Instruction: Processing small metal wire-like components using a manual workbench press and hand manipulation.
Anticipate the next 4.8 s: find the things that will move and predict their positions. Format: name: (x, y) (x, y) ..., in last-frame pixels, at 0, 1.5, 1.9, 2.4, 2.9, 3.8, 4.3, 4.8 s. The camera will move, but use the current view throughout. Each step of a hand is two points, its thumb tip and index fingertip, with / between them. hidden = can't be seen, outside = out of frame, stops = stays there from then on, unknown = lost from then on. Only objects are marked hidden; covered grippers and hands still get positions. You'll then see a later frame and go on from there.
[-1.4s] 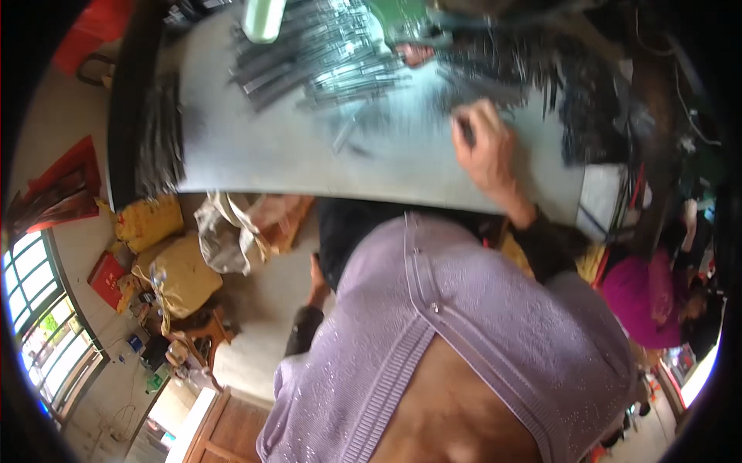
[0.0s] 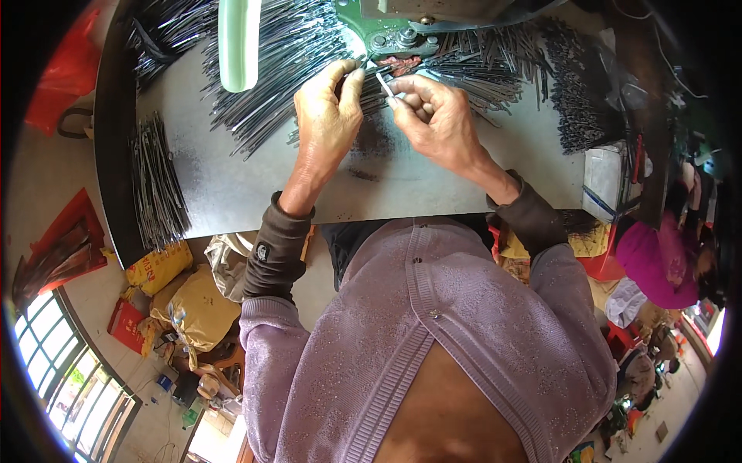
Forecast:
short dark metal link: (386, 88) (419, 52) (377, 75) (425, 175) (405, 80) (413, 51) (417, 49) (416, 57)
thin metal strut: (363, 63) (405, 37) (386, 120) (443, 169) (431, 78) (431, 68) (432, 63) (429, 68)
long metal umbrella rib: hidden hidden hidden (284, 142) (339, 157) (396, 51) (400, 46) (403, 40)
left hand: (358, 73)/(354, 71) (382, 62)/(393, 32) (320, 56)/(316, 47) (375, 70)/(393, 50) (376, 77)/(388, 75) (396, 45)/(401, 41) (407, 34)/(410, 31) (403, 38)/(400, 32)
right hand: (394, 105)/(392, 96) (420, 55)/(412, 58) (385, 84)/(377, 100) (449, 172)/(449, 166) (417, 102)/(418, 104) (418, 70)/(414, 77) (420, 61)/(416, 66) (421, 57)/(415, 66)

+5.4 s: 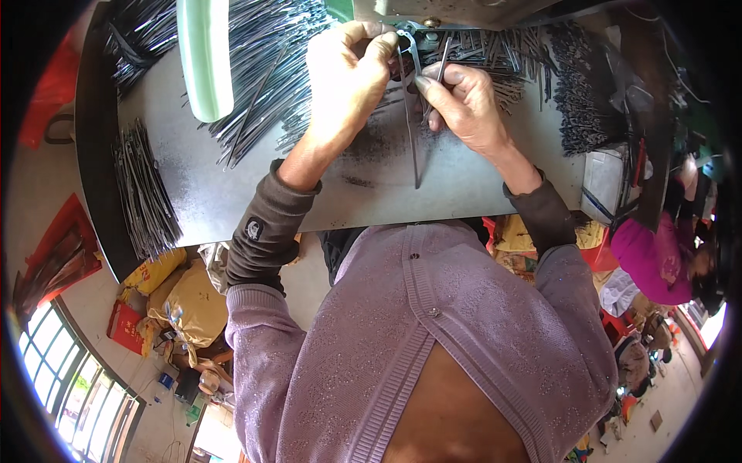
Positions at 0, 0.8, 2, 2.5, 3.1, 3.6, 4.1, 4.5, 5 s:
short dark metal link: (416, 60) (416, 53) (380, 71) hidden hidden hidden hidden hidden hidden
thin metal strut: (441, 72) (438, 70) (373, 71) hidden hidden hidden hidden hidden hidden
long metal umbrella rib: (409, 116) (406, 116) (361, 82) (404, 29) (399, 27) (400, 40) (466, 114) (433, 156) (367, 146)
left hand: (390, 35)/(392, 41) (401, 32)/(396, 48) (342, 97)/(344, 110) (337, 36)/(353, 39) (330, 36)/(346, 36) (322, 30)/(333, 35) (394, 72)/(405, 70) (385, 100)/(394, 104) (361, 75)/(366, 75)
right hand: (421, 83)/(414, 89) (420, 72)/(416, 83) (414, 46)/(379, 60) (493, 25)/(457, 19) (487, 28)/(449, 18) (484, 45)/(452, 48) (564, 66)/(569, 60) (570, 66)/(574, 60) (409, 84)/(404, 69)

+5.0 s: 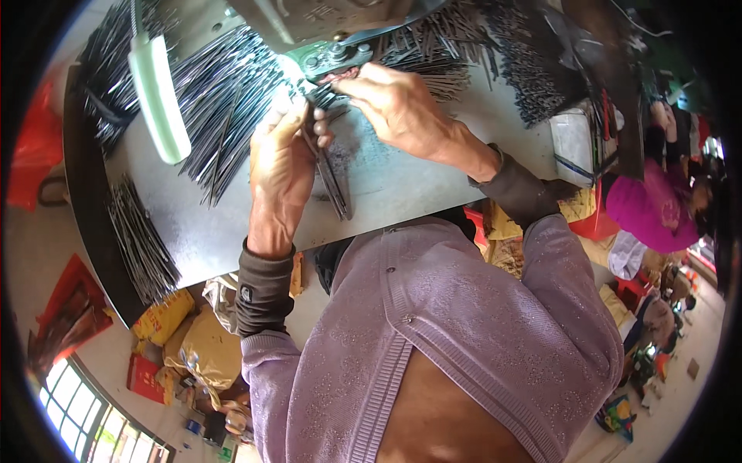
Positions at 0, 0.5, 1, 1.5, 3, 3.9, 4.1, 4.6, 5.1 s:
long metal umbrella rib: (325, 164) (321, 159) (321, 154) (322, 149) (343, 129) (349, 120) (350, 123) (332, 141) (191, 207)
thin hooked wire: (339, 86) (399, 138) (394, 133) (392, 124) (394, 129) (393, 119) (395, 122) (373, 110) hidden
left hand: (305, 102)/(310, 100) (328, 87)/(324, 74) (335, 77)/(331, 62) (342, 68)/(340, 56) (347, 50)/(331, 49) (348, 50)/(333, 60) (347, 49)/(331, 61) (340, 49)/(337, 56) (180, 152)/(165, 145)
right hand: (352, 98)/(345, 86) (346, 80)/(344, 82) (349, 70)/(342, 73) (355, 62)/(348, 62) (359, 81)/(369, 120) (362, 81)/(380, 107) (361, 82)/(382, 109) (364, 105)/(368, 147) (399, 97)/(403, 68)

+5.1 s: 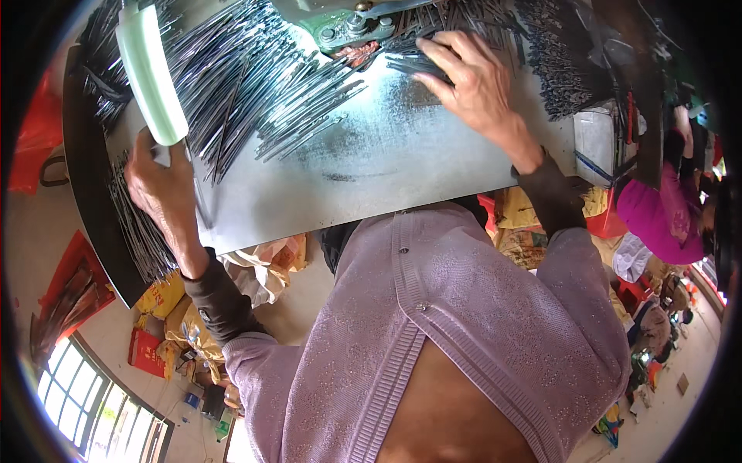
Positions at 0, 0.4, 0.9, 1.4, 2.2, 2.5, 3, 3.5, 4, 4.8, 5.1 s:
long metal umbrella rib: (195, 185) (157, 193) stops
short dark metal link: hidden hidden (442, 92) (428, 100) (416, 111) (364, 81) (370, 63) (368, 31) (369, 30) (353, 141) (375, 136)
thin metal strut: hidden hidden hidden (332, 136) (350, 114) (338, 67) (352, 53) (350, 23) (346, 21) (357, 155) (365, 155)
left hand: (183, 127)/(167, 120) (312, 142)/(304, 132) (319, 151)/(308, 143) (322, 156)/(317, 147) (330, 119)/(324, 116) (333, 79)/(333, 70) (333, 76)/(342, 53) (336, 45)/(344, 24) (335, 50)/(341, 24) (263, 75)/(252, 65) (267, 71)/(256, 62)
right hand: (420, 76)/(426, 46) (428, 98)/(421, 78) (440, 96)/(442, 84) (431, 102)/(433, 96) (406, 113)/(402, 101) (376, 98)/(377, 92) (381, 74)/(379, 77) (377, 42)/(374, 49) (377, 42)/(372, 48) (346, 141)/(358, 148) (373, 147)/(359, 138)

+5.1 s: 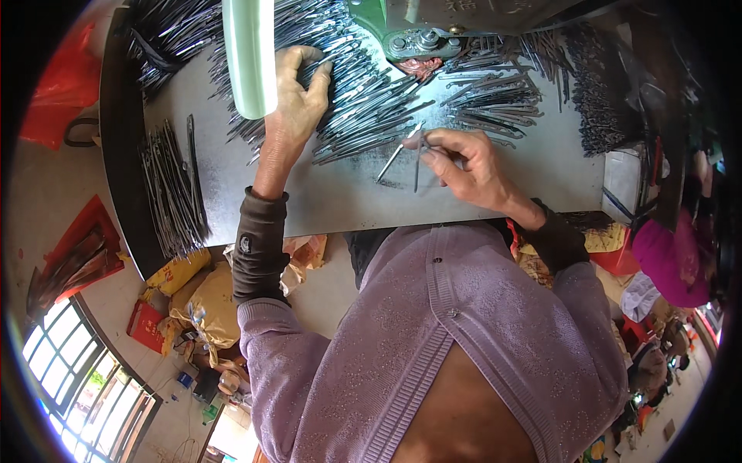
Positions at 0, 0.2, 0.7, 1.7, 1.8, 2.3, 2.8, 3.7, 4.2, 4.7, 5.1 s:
short dark metal link: (429, 148) (461, 173) (454, 176) (423, 73) (418, 74) (438, 48) (439, 50) (440, 62) (437, 56) stops
thin metal strut: (417, 164) (453, 160) (451, 168) (442, 78) (438, 75) (454, 71) (456, 70) (460, 75) (457, 73) stops
long metal umbrella rib: hidden (335, 55) (386, 98) (401, 85) (399, 83) (415, 47) (412, 42) (429, 119) stops
left hand: (329, 65)/(319, 55) (333, 56)/(331, 46) (389, 101)/(387, 94) (412, 89)/(406, 71) (410, 86)/(406, 68) (420, 42)/(426, 37) (416, 40)/(416, 39) (425, 40)/(427, 41) stops
right hand: (426, 158)/(413, 147) (460, 155)/(454, 145) (475, 172)/(471, 167) (428, 94)/(428, 96) (427, 92)/(425, 93) (442, 58)/(438, 64) (442, 54)/(435, 64) (445, 79)/(438, 90) (441, 73)/(438, 86) (442, 71)/(439, 86) (439, 72)/(433, 84)

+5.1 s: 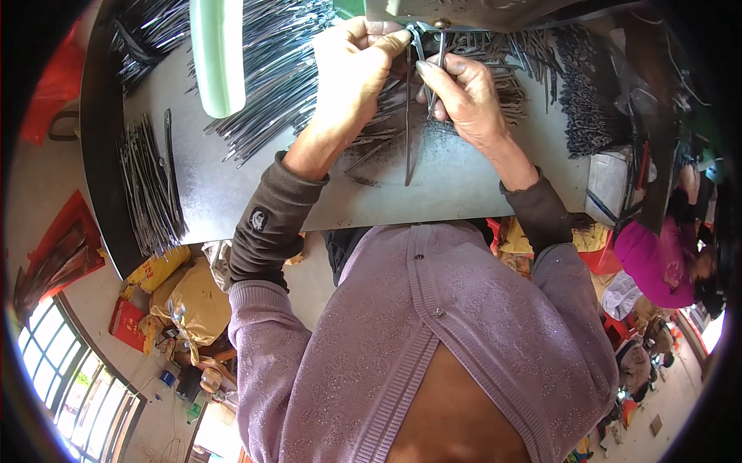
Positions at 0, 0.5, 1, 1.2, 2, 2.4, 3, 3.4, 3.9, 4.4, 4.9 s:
short dark metal link: (420, 50) (425, 50) (411, 68) (402, 63) hidden hidden hidden hidden hidden hidden hidden
thin metal strut: (439, 67) (443, 70) (448, 92) (429, 96) hidden hidden hidden hidden hidden hidden hidden
long metal umbrella rib: (408, 113) (414, 117) (393, 128) (375, 111) (402, 43) (406, 30) (406, 28) (407, 27) (428, 34) (443, 147) (410, 145)
left hand: (409, 34)/(408, 34) (409, 35)/(410, 38) (400, 103)/(403, 117) (376, 101)/(376, 116) (323, 59)/(337, 60) (338, 37)/(356, 39) (349, 33)/(366, 33) (351, 27)/(366, 29) (333, 26)/(345, 26) (406, 80)/(411, 82) (400, 74)/(407, 70)
right hand: (424, 68)/(417, 81) (428, 67)/(422, 80) (454, 80)/(431, 91) (454, 75)/(425, 87) (495, 36)/(475, 37) (483, 29)/(459, 28) (493, 30)/(463, 26) (487, 35)/(462, 32) (495, 34)/(470, 30) (565, 64)/(569, 56) (468, 69)/(455, 54)

